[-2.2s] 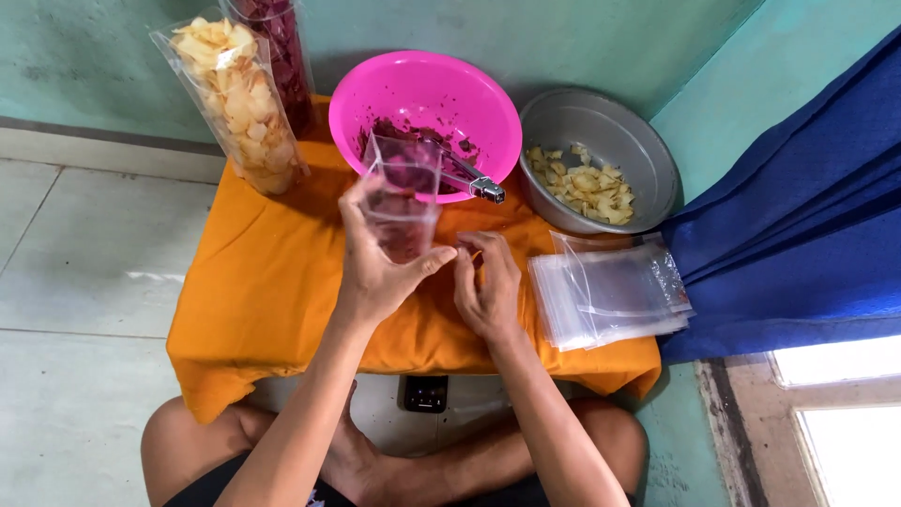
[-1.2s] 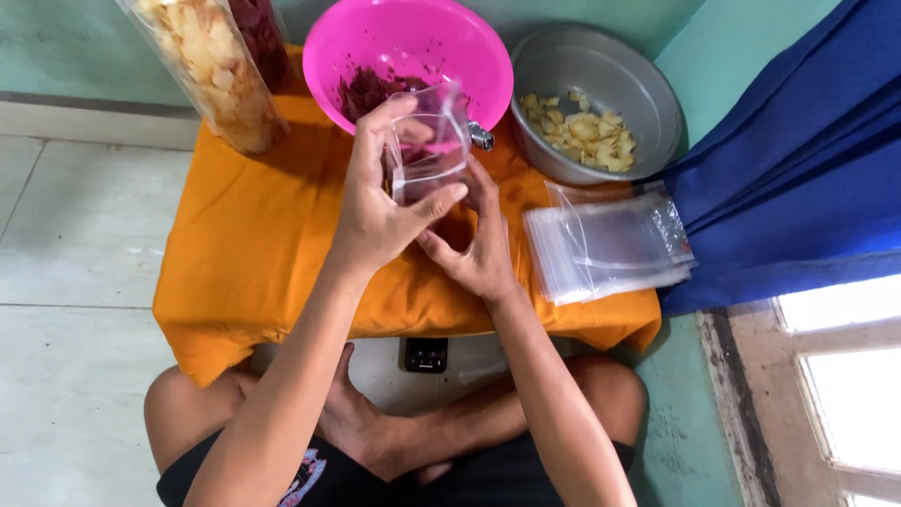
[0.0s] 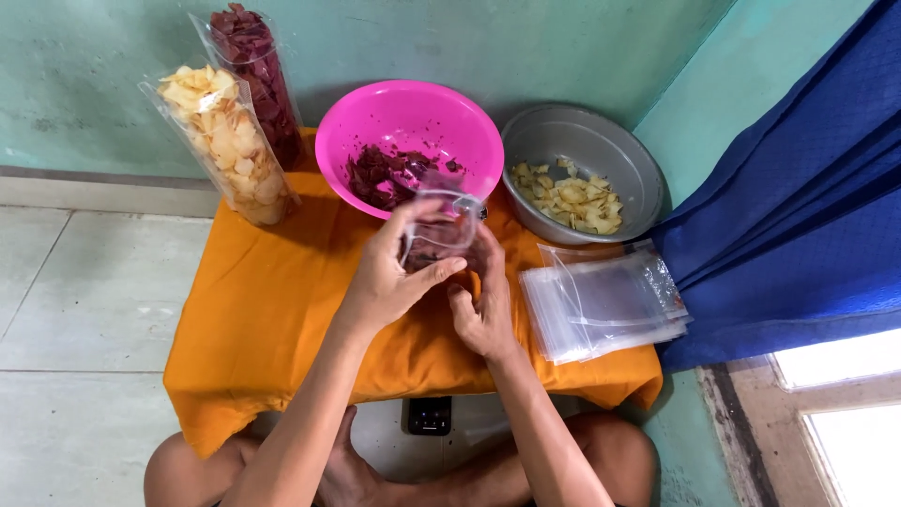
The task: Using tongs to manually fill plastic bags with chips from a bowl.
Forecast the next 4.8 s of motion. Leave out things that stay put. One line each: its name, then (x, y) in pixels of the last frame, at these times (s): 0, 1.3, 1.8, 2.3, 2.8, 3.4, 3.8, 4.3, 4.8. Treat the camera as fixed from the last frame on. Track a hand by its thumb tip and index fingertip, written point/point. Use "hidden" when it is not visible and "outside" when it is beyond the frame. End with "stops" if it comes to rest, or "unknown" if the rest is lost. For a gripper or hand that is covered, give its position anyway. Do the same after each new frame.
clear plastic bag partly filled with purple chips: (439, 232) (439, 244) (453, 246) (455, 252) (442, 246) (435, 235) (315, 198) (326, 202) (328, 201)
metal tongs: (448, 194) (448, 194) (448, 194) (448, 194) (448, 194) (448, 194) (448, 194) (406, 112) (462, 115)
left hand: (469, 266)/(445, 202) (447, 319)/(423, 256) (412, 274)/(417, 264) (461, 300)/(444, 230) (472, 298)/(432, 221) (460, 285)/(418, 240) (326, 221)/(297, 180) (328, 219)/(308, 181) (327, 221)/(305, 178)
right hand: (455, 283)/(473, 218) (419, 280)/(451, 229) (478, 270)/(468, 246) (473, 263)/(465, 260) (474, 253)/(463, 249) (482, 253)/(472, 248) (468, 215)/(509, 189) (410, 109)/(432, 90) (476, 98)/(506, 102)

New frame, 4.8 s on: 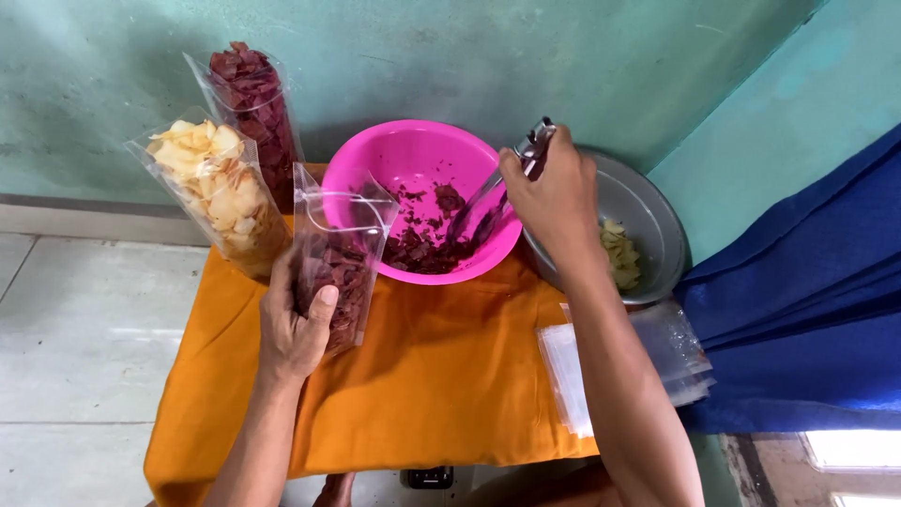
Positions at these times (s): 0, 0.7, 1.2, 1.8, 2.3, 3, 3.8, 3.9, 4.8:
clear plastic bag partly filled with purple chips: (339, 263) (320, 263) (330, 263) (333, 258) (331, 262) (333, 263) (334, 262) (338, 260) (330, 262)
metal tongs: (497, 186) (465, 175) (447, 194) (455, 168) (481, 195) (486, 169) (498, 164) (489, 161) (484, 168)
left hand: (338, 288)/(314, 237) (317, 290)/(305, 250) (323, 290)/(290, 227) (325, 294)/(285, 236) (319, 291)/(281, 235) (323, 294)/(284, 236) (322, 291)/(286, 234) (325, 292)/(289, 236) (319, 289)/(288, 235)
right hand: (503, 155)/(534, 159) (481, 163)/(505, 154) (456, 188)/(480, 174) (524, 158)/(524, 158) (497, 178)/(517, 175) (541, 164)/(553, 162) (556, 165)/(564, 168) (556, 162)/(557, 164) (526, 161)/(542, 160)

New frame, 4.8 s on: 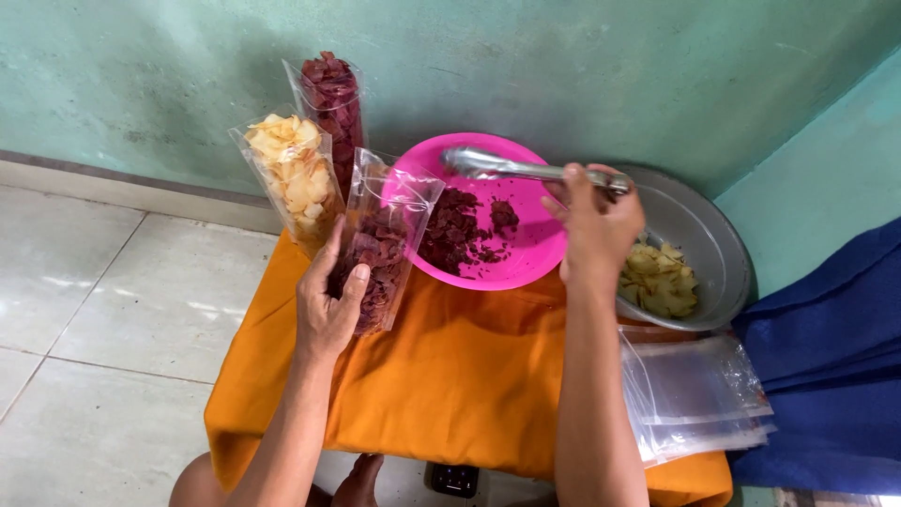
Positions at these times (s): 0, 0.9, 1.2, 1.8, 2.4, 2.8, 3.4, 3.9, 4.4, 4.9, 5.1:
metal tongs: (534, 170) (507, 190) (516, 184) (514, 184) (539, 141) (521, 206) (508, 147) (545, 197) (520, 183) (492, 185) (510, 173)
right hand: (577, 167)/(593, 168) (519, 185)/(542, 182) (536, 177)/(555, 171) (532, 175)/(551, 171) (595, 125)/(615, 128) (536, 192)/(556, 193) (575, 122)/(591, 129) (557, 187)/(585, 185) (540, 169)/(558, 173) (515, 167)/(534, 169) (553, 156)/(570, 164)

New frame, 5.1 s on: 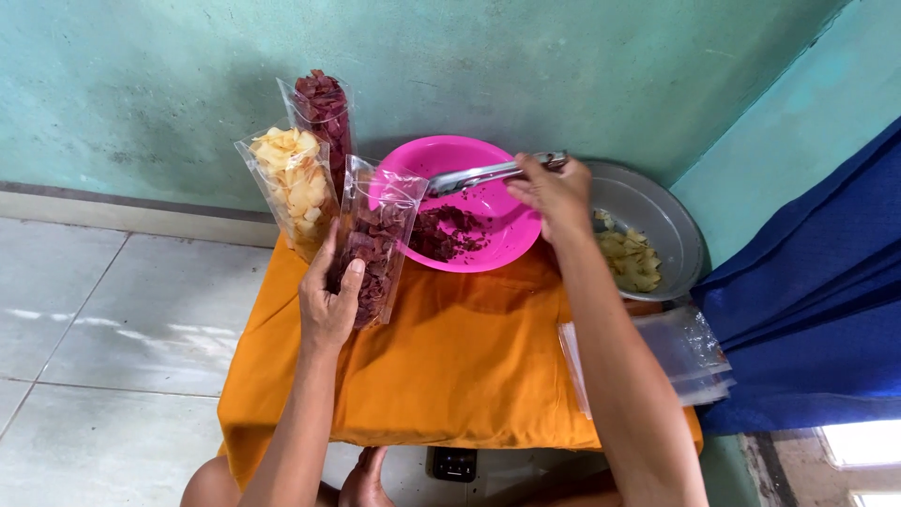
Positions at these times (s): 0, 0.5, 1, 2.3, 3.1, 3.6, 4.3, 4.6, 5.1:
metal tongs: (490, 173) (481, 134) (471, 184) (491, 133) (468, 188) (481, 187) (487, 140) (486, 173) (468, 207)
right hand: (527, 157)/(543, 163) (525, 99)/(543, 98) (496, 162)/(515, 163) (539, 109)/(556, 111) (484, 175)/(499, 166) (501, 169)/(516, 165) (532, 120)/(539, 112) (504, 160)/(526, 153) (486, 187)/(499, 177)

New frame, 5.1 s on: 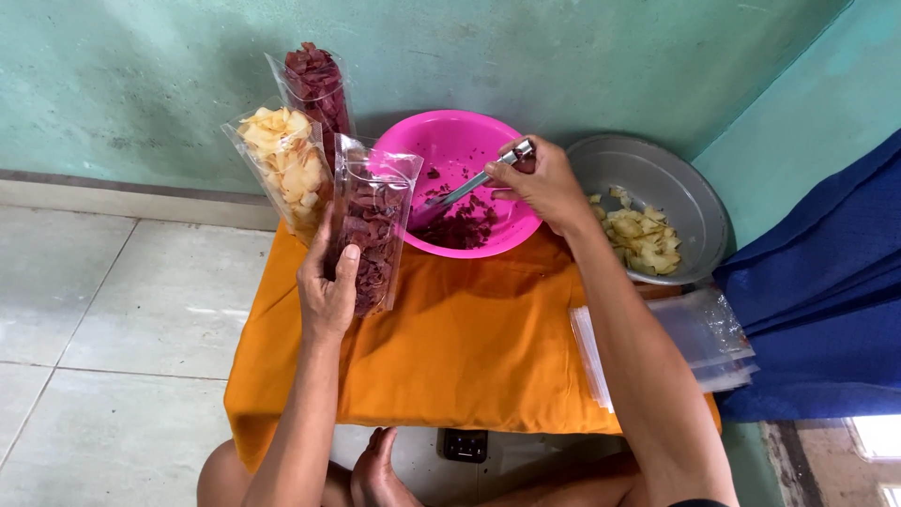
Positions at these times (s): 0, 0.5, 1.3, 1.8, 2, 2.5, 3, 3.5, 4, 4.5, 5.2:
clear plastic bag partly filled with purple chips: (372, 228) (376, 231) (375, 231) (370, 229) (371, 228) (380, 232) (372, 229) (368, 228) (372, 228) (396, 216) (425, 250)
metal tongs: (469, 186) (515, 133) (508, 169) (470, 183) (471, 183) (508, 113) (504, 189) (469, 154) (524, 186) (525, 223) (532, 225)
left hand: (358, 246)/(339, 204) (361, 250)/(343, 206) (359, 252)/(340, 208) (358, 250)/(338, 205) (358, 248)/(338, 205) (365, 253)/(343, 208) (356, 249)/(336, 206) (357, 247)/(336, 204) (358, 248)/(340, 203) (369, 226)/(382, 210) (395, 260)/(401, 243)
right hand: (486, 163)/(501, 152) (556, 109)/(567, 110) (526, 152)/(547, 151) (481, 163)/(501, 163) (495, 163)/(511, 165) (561, 85)/(571, 91) (518, 173)/(537, 155) (480, 150)/(499, 134) (541, 169)/(559, 155) (540, 220)/(562, 208) (555, 213)/(577, 209)

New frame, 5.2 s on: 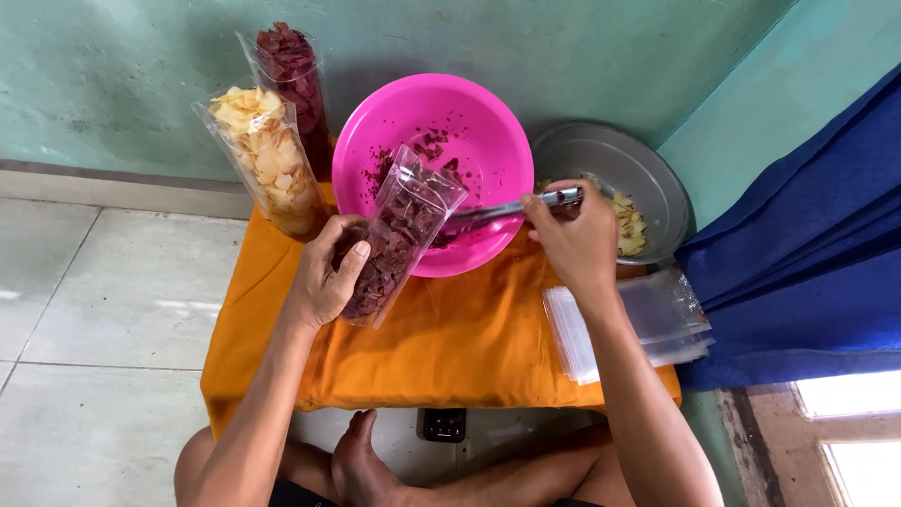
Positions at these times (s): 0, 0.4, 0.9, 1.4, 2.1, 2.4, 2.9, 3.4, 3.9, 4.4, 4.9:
clear plastic bag partly filled with purple chips: (398, 237) (397, 244) (392, 243) (361, 241) (358, 246) (349, 224) (371, 236) (383, 243) (392, 257) (392, 255) (367, 240)
metal tongs: (504, 211) (510, 210) (462, 220) (502, 187) (466, 148) (501, 171) (479, 242) (476, 214) (455, 212) (481, 183) (501, 145)
pink plastic bowl: (432, 175) (431, 176) (423, 170) (425, 169) (425, 169) (425, 169) (426, 175) (426, 171) (398, 160) (406, 167) (406, 167)
left hand: (368, 246)/(375, 229) (364, 249)/(373, 232) (361, 250)/(372, 230) (323, 246)/(324, 221) (354, 274)/(334, 222) (339, 241)/(342, 229) (366, 257)/(360, 238) (372, 267)/(365, 244) (381, 279)/(375, 254) (380, 277)/(369, 247) (357, 264)/(340, 236)
right hand: (526, 199)/(547, 195) (531, 197)/(558, 193) (475, 210)/(489, 218) (543, 178)/(554, 183) (510, 121)/(528, 109) (540, 158)/(556, 161) (498, 241)/(518, 230) (487, 202)/(514, 209) (457, 200)/(468, 213) (522, 178)/(534, 185) (553, 123)/(568, 121)

